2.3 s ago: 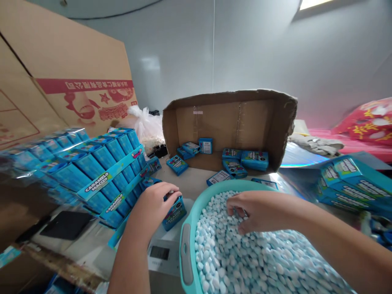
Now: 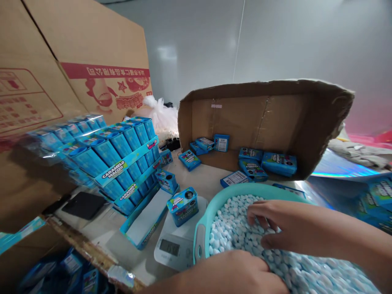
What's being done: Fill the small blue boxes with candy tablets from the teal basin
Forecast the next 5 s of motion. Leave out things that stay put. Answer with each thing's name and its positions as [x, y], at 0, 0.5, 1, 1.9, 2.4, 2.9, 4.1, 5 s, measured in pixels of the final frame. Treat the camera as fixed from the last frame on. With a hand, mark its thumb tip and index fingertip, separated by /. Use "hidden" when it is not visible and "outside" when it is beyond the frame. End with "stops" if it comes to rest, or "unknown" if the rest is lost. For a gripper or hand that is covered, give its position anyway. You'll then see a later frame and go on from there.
small blue candy box: [183, 207] [183, 207] [183, 207] [183, 207] [187, 200] [164, 191] [172, 179] [163, 184]

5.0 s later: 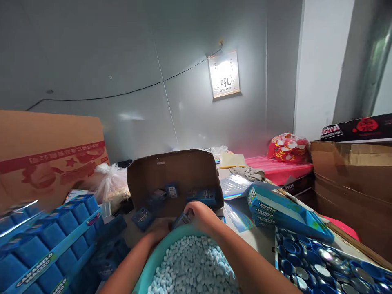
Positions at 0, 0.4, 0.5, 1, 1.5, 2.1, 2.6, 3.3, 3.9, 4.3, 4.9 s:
small blue candy box: [182, 220] [119, 231] [118, 231] [149, 227] [157, 237] [157, 228] [160, 231] [156, 237] [175, 241] [181, 239] [184, 248]
left hand: [178, 217]/[174, 221] [112, 237]/[110, 231] [114, 251]/[108, 240] [154, 243]/[148, 230] [158, 245]/[154, 231] [145, 239]/[157, 214] [154, 242]/[159, 218] [149, 251]/[142, 218] [180, 251]/[166, 235] [185, 244]/[178, 233] [186, 248]/[174, 236]

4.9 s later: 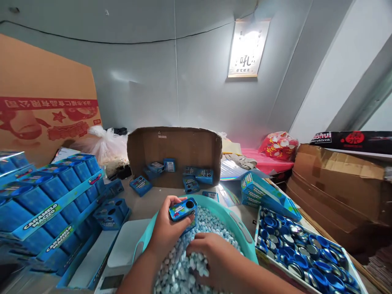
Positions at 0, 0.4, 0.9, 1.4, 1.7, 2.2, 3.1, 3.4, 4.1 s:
small blue candy box: [184, 214] [189, 217] [190, 224] [191, 226] [193, 231] [197, 232] [192, 227] stops
handful of candy tablets: [198, 263] [206, 238] [203, 203] [201, 206] [202, 211] [204, 212] [199, 210] [196, 214] [202, 215]
left hand: [193, 214]/[181, 204] [197, 223]/[194, 206] [195, 237]/[199, 217] [197, 231]/[197, 211] [198, 235]/[195, 222] [198, 234]/[197, 225] [195, 237]/[190, 222] [194, 233]/[189, 220] [195, 239]/[195, 221]
right hand: [198, 286]/[186, 264] [199, 251]/[196, 245] [197, 190]/[206, 196] [203, 188]/[203, 196] [205, 193]/[204, 199] [205, 193]/[206, 201] [204, 202]/[202, 210] [197, 201]/[193, 204] [203, 197]/[186, 205]

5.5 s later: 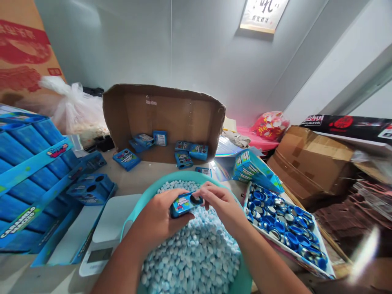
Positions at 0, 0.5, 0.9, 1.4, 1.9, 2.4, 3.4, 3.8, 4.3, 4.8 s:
small blue candy box: [186, 204] [184, 202] [184, 201] [193, 203] [195, 206] [198, 205] [199, 206] [201, 203] [198, 202] [193, 204]
handful of candy tablets: hidden hidden hidden [208, 234] [219, 193] [203, 189] [203, 191] [198, 194] [199, 191] [202, 193]
left hand: [192, 214]/[193, 194] [191, 213]/[189, 192] [191, 213]/[188, 192] [197, 213]/[194, 196] [197, 218]/[198, 192] [198, 218]/[197, 194] [197, 217]/[194, 197] [198, 219]/[197, 202] stops
right hand: [199, 188]/[194, 197] [209, 197]/[200, 193] outside/[187, 222] [193, 234]/[192, 233] [221, 176]/[217, 182] [206, 173]/[203, 178] [205, 175]/[201, 181] [203, 178]/[201, 179] [208, 177]/[202, 181] [233, 171]/[202, 165]

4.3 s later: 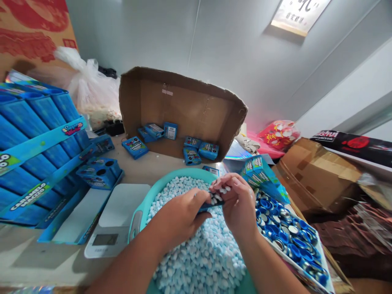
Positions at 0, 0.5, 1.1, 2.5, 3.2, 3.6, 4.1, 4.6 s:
small blue candy box: [209, 203] [205, 204] [202, 201] [199, 196] [119, 205] stops
left hand: [205, 216]/[208, 204] [207, 216]/[209, 202] [205, 209]/[207, 197] [199, 205]/[209, 193] [93, 223]/[61, 207] outside/[19, 293] outside/[40, 283] [0, 274]/[9, 268]
right hand: [230, 179]/[223, 183] [261, 178]/[223, 166] [249, 185]/[232, 165] [229, 183]/[220, 178] [192, 263]/[175, 235] [193, 222]/[191, 222] [198, 214]/[197, 210] unknown

